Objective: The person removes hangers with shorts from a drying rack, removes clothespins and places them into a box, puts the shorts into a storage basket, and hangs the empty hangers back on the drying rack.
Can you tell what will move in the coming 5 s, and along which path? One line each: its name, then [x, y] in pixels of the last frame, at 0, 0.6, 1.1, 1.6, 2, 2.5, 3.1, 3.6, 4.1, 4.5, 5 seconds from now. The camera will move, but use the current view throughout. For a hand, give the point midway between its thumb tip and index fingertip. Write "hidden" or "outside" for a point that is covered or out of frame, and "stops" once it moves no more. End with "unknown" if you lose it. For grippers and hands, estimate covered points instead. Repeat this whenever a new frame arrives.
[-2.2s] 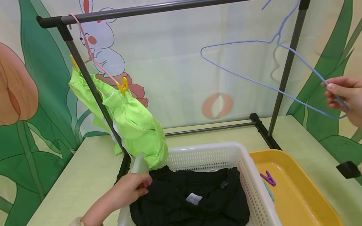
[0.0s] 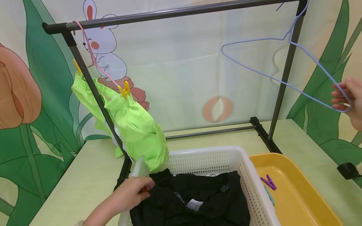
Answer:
left hand: [152, 184] [152, 183] [152, 184] [150, 183] [148, 182] [146, 182] [145, 181] [143, 181] [141, 181] [139, 182] [137, 182]
right hand: [318, 87] [323, 97] unknown

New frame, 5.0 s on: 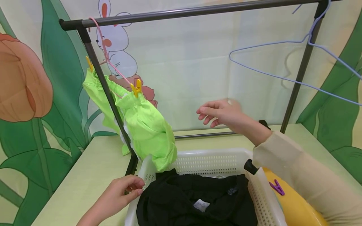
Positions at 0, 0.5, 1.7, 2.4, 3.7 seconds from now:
right hand: [193, 112] [181, 110] [161, 108] [152, 111] [151, 111]

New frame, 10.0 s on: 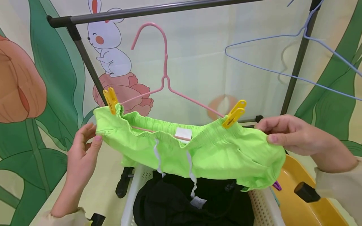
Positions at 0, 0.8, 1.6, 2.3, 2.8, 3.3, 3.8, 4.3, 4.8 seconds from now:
neon green shorts: [192, 153] [193, 162] [195, 166] [198, 171] [198, 174] stops
pink wire hanger: [166, 87] [172, 105] [184, 118] [190, 131] [191, 137] stops
yellow clothespin: [234, 114] [238, 127] [239, 135] [239, 145] [238, 149] stops
yellow clothespin: [111, 100] [117, 119] [130, 138] [141, 154] [143, 159] [143, 162] [143, 162] [141, 158] [141, 158]
left hand: [103, 127] [106, 132] [117, 147] [127, 162] [129, 168] [129, 170] [129, 169] [129, 167] [128, 166]
right hand: [248, 137] [250, 146] [250, 149] [249, 155] [249, 158] [248, 159] [249, 156] [247, 146] [241, 140]

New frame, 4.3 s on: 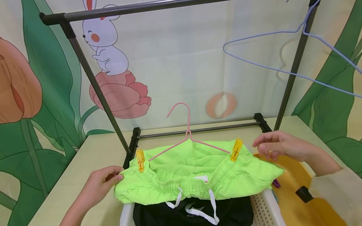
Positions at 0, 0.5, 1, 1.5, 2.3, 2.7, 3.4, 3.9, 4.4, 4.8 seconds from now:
yellow clothespin: [236, 150] [236, 150] [236, 150] [238, 150] [238, 150] [239, 153] [240, 152] [242, 147] [242, 142] [244, 138]
right hand: [246, 144] [239, 138] [234, 138] [232, 140] [232, 140] [233, 142] [235, 141] [237, 137] [238, 134] [240, 131]

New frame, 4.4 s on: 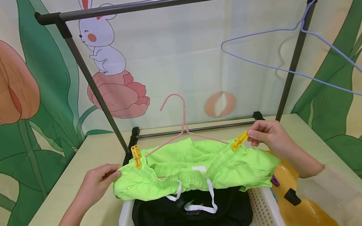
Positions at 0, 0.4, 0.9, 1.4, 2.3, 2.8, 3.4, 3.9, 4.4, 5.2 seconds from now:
yellow clothespin: [240, 141] [242, 137] [247, 138] [250, 137] [258, 131] [267, 132] [266, 139] [270, 144] [273, 151] [278, 167]
right hand: [236, 132] [238, 130] [242, 130] [245, 129] [253, 126] [261, 127] [260, 132] [259, 137] [261, 140] [262, 152]

